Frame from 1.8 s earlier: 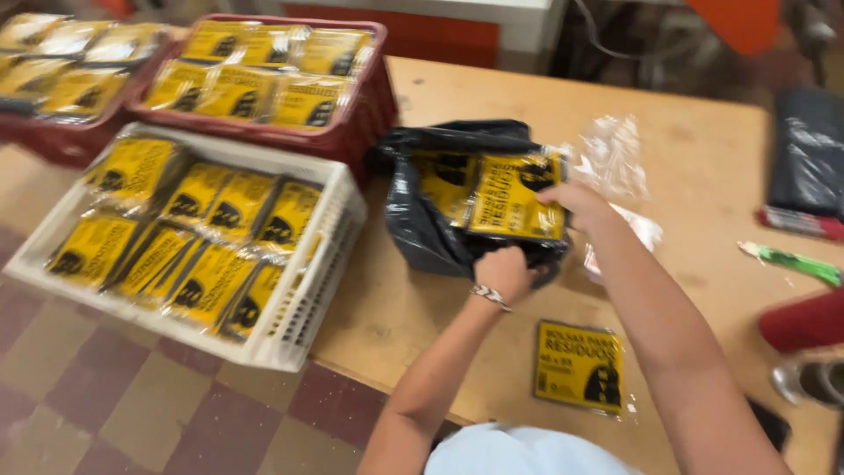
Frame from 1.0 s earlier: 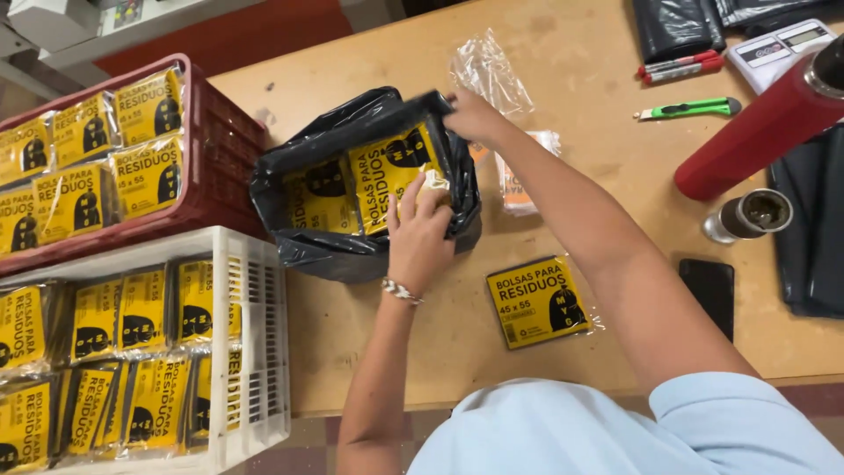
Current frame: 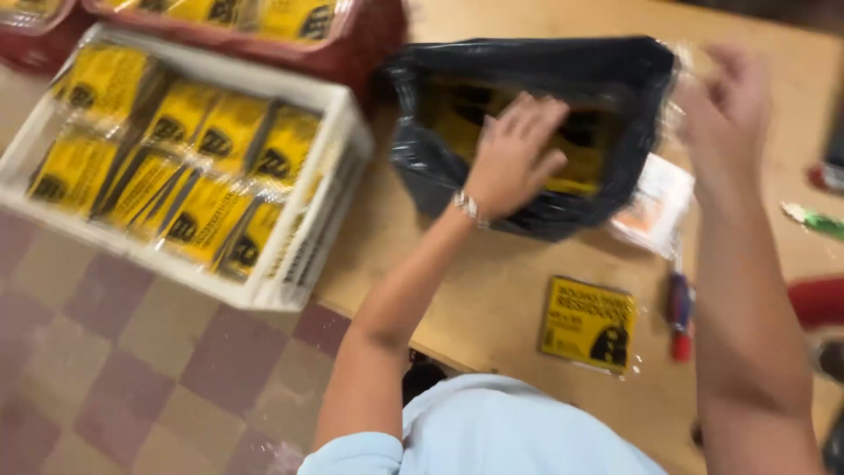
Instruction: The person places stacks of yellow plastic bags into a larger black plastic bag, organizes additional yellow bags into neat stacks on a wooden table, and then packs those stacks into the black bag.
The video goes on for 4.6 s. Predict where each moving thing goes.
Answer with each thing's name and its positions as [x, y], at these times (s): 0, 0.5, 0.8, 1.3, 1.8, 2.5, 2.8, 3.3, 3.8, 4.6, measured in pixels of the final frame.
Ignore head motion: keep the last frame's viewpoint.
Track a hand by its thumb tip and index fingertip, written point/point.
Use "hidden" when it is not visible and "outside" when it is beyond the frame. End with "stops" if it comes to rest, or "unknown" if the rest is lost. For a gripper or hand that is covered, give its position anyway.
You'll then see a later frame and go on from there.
stack of yellow bag packs: [105, 82] [105, 82] [105, 82] [115, 75] [110, 74] [278, 221] [502, 321] [595, 323] stops
yellow bag pack: hidden hidden hidden hidden hidden hidden hidden [611, 324] [622, 330] [463, 332]
left hand: [562, 156]/[563, 110] [212, 281]/[220, 267] [135, 165]/[118, 153] [87, 71]/[89, 108] [95, 74]/[105, 84] [252, 245]/[250, 225] [482, 374]/[464, 371] [582, 341]/[557, 305] [596, 323]/[584, 311] [434, 326]/[425, 315]
right hand: [686, 87]/[708, 53] [262, 232]/[250, 215] [214, 239]/[212, 221] [246, 224]/[245, 229] [241, 226]/[246, 235] [268, 240]/[293, 207] [518, 316]/[536, 294] [610, 320]/[632, 284] [608, 369]/[623, 372] [499, 344]/[508, 345]

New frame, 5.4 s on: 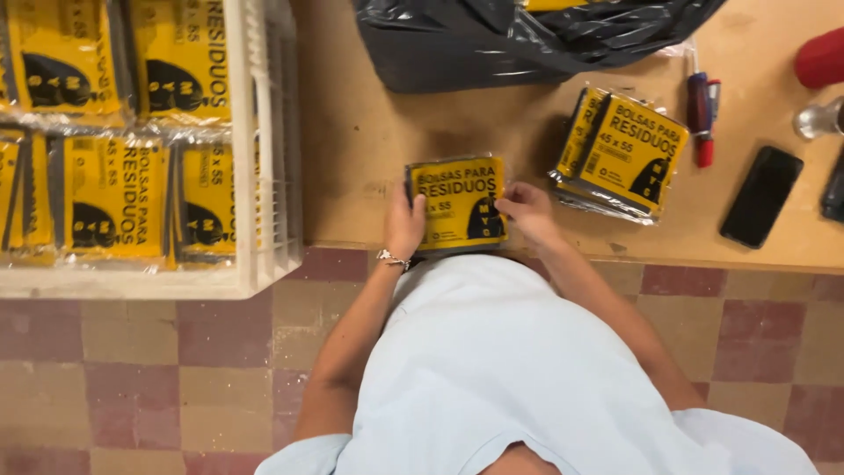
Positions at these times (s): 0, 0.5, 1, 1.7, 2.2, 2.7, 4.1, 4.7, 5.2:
yellow bag pack: [456, 203] [436, 195] [436, 195] hidden hidden hidden hidden hidden hidden
yellow bag pack: [634, 154] [643, 152] [619, 159] [450, 194] [450, 197] [450, 197] hidden hidden hidden
yellow bag pack: hidden hidden hidden [621, 161] [637, 172] [629, 175] [419, 199] [419, 199] hidden
yellow bag pack: hidden hidden hidden hidden hidden hidden [627, 173] [535, 183] [450, 195]
left hand: [420, 194]/[405, 181] [527, 166]/[514, 149] [595, 148]/[574, 137] [428, 185]/[411, 173] [609, 177]/[602, 162] [607, 158]/[594, 150] [600, 178]/[595, 156] [523, 184]/[504, 177] [485, 185]/[473, 165]
right hand: [490, 203]/[497, 199] [624, 183]/[650, 164] [628, 182]/[663, 155] [512, 195]/[520, 181] [642, 198]/[663, 185] [644, 194]/[665, 180] [646, 195]/[664, 184] [578, 188]/[582, 182] [564, 191]/[572, 175]

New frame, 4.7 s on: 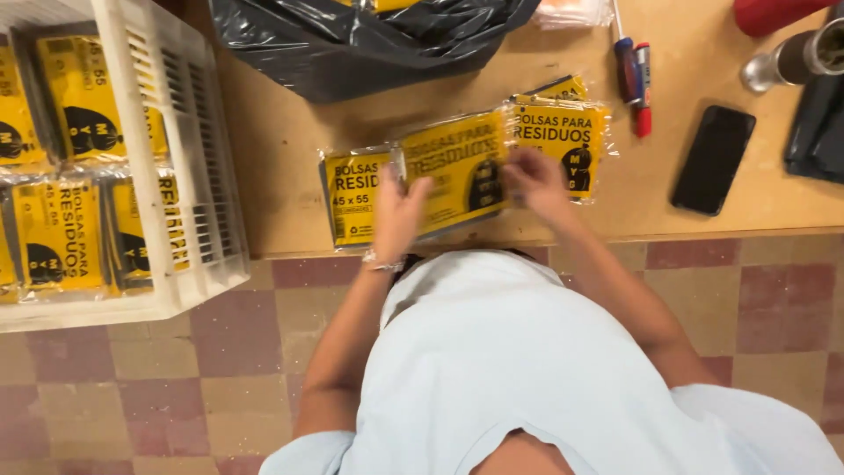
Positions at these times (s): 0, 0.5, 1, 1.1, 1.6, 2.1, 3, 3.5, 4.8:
large black plastic bag: [369, 42] [369, 42] [369, 42] [369, 42] [369, 42] [369, 42] [369, 42] [369, 42] outside
stack of yellow bag packs: hidden hidden hidden hidden hidden [376, 194] [379, 268] outside outside
yellow bag pack: [455, 172] [377, 193] [375, 197] [375, 197] [375, 197] hidden hidden hidden hidden
yellow bag pack: [554, 149] [554, 149] [568, 147] [566, 148] [527, 165] [364, 200] hidden hidden hidden
left hand: [431, 175]/[417, 170] [408, 179]/[391, 161] [530, 153]/[517, 134] [538, 140]/[514, 120] [501, 178]/[480, 167] [344, 196]/[320, 183] [350, 286]/[364, 274] outside outside
right hand: [499, 172]/[503, 165] [491, 176]/[496, 158] [569, 180]/[582, 153] [571, 179]/[581, 152] [559, 157]/[564, 154] [400, 185]/[423, 144] [371, 263]/[368, 240] outside outside

